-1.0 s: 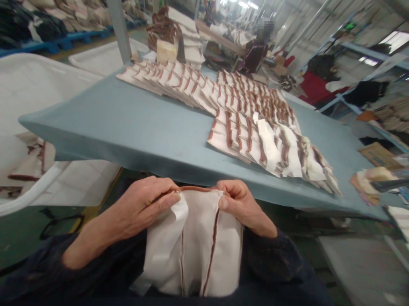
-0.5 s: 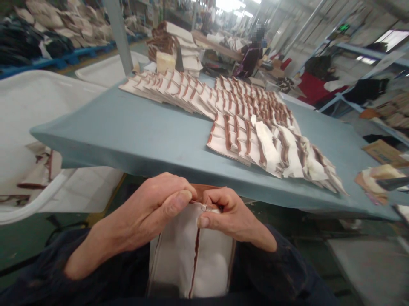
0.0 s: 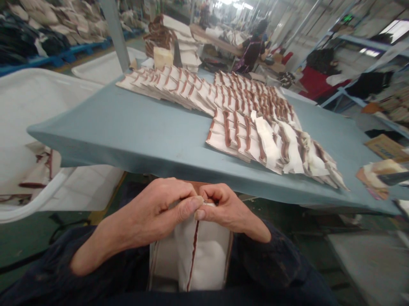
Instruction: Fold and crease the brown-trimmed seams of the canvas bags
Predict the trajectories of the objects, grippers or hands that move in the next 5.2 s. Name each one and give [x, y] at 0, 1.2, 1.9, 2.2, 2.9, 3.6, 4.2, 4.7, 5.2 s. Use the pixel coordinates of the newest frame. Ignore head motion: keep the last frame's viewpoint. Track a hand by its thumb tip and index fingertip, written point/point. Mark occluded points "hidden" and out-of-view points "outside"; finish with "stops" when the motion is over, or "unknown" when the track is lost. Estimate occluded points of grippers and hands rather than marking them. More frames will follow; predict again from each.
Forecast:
cream canvas bag with brown trim: [191, 243] [180, 239] [172, 240] [170, 240] [169, 243] [176, 238] [177, 247] stops
left hand: [197, 197]/[179, 216] [187, 187]/[168, 208] [178, 190]/[163, 210] [179, 193]/[162, 210] [183, 198]/[170, 210] [178, 202]/[161, 218] [180, 215]/[167, 230] [179, 215]/[167, 233] [178, 215]/[166, 234]
right hand: [186, 222]/[215, 209] [167, 215]/[200, 199] [159, 215]/[192, 204] [160, 216]/[190, 206] [162, 211]/[187, 208] [166, 225]/[192, 216] [176, 223]/[195, 226] [171, 225]/[194, 227] [172, 221]/[196, 223]

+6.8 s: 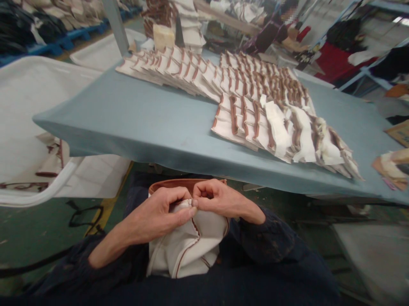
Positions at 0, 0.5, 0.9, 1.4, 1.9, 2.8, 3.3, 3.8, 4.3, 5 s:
cream canvas bag with brown trim: [187, 232] [188, 230] [187, 230] [186, 231] [187, 231] [186, 229] [186, 229] [185, 228] [178, 225] [177, 226]
left hand: [194, 209]/[184, 217] [190, 208]/[183, 216] [188, 206]/[183, 213] [186, 206]/[183, 211] [188, 203]/[186, 211] [185, 203]/[183, 213] [189, 208]/[182, 217] [189, 207]/[179, 218] [182, 180]/[168, 203] [170, 184]/[156, 212]
right hand: [185, 207]/[199, 206] [184, 206]/[200, 205] [182, 202]/[199, 205] [187, 202]/[198, 205] [188, 199]/[199, 204] [181, 204]/[199, 207] [183, 208]/[199, 209] [185, 217]/[198, 211] [167, 205]/[182, 184] [158, 208]/[170, 188]

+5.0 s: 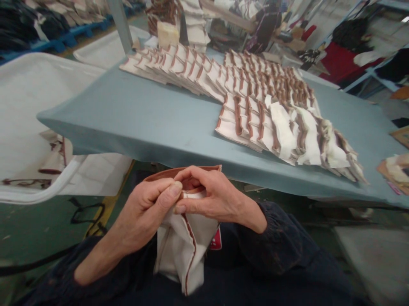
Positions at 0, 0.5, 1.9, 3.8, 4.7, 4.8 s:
cream canvas bag with brown trim: [184, 229] [184, 230] [188, 225] [203, 226] [194, 227] [195, 227]
left hand: [177, 186]/[163, 214] [178, 202]/[178, 212] [176, 200]/[174, 214] [187, 197]/[207, 181] [189, 186]/[186, 204] [193, 188]/[182, 210]
right hand: [165, 211]/[176, 190] [172, 214]/[195, 204] [182, 209]/[198, 201] [201, 170]/[191, 194] [189, 202]/[212, 208] [187, 210]/[215, 209]

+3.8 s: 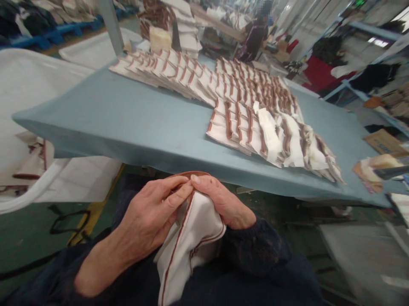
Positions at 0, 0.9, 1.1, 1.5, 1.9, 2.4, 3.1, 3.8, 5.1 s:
cream canvas bag with brown trim: [190, 229] [180, 232] [181, 231] [184, 234] stops
left hand: [175, 201]/[196, 184] [177, 190]/[174, 208] [181, 191]/[170, 214] [185, 202]/[176, 217] [184, 203]/[177, 216] [183, 206]/[176, 217] [186, 206]/[174, 217] [187, 205]/[174, 217] [185, 199]/[168, 216]
right hand: [188, 174]/[179, 198] [175, 205]/[199, 212] [172, 214]/[203, 212] [178, 209]/[203, 214] [181, 199]/[193, 217] [181, 200]/[192, 214] [182, 200]/[196, 212] [179, 202]/[202, 211] [179, 200]/[196, 211]

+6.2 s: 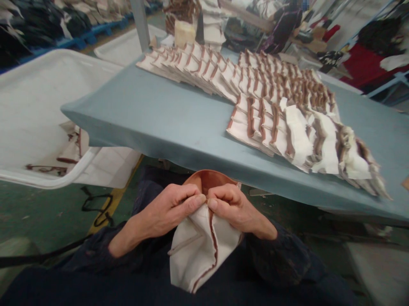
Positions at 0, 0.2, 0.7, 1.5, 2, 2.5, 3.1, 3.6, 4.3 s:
left hand: [203, 196]/[186, 213] [208, 200]/[191, 218] [208, 187]/[182, 211] [204, 195]/[194, 214] [190, 179]/[189, 206] [200, 190]/[181, 204] [204, 187]/[191, 211] [210, 191]/[190, 207] [209, 195]/[191, 208]
right hand: [201, 204]/[222, 211] [197, 213]/[225, 217] [196, 212]/[220, 216] [209, 200]/[215, 211] [207, 196]/[217, 209] [208, 197]/[224, 210] [204, 200]/[223, 210] [204, 201]/[221, 208] [202, 203]/[219, 208]

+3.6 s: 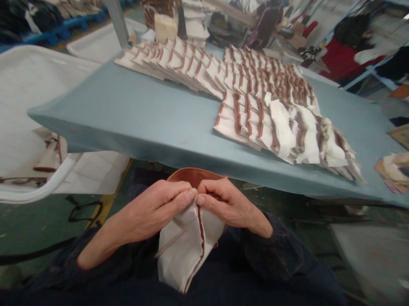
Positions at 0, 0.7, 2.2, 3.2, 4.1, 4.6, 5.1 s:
right hand: [189, 203]/[208, 208] [188, 205]/[208, 207] [183, 198]/[203, 207] [183, 201]/[203, 208] [185, 200]/[201, 209] stops

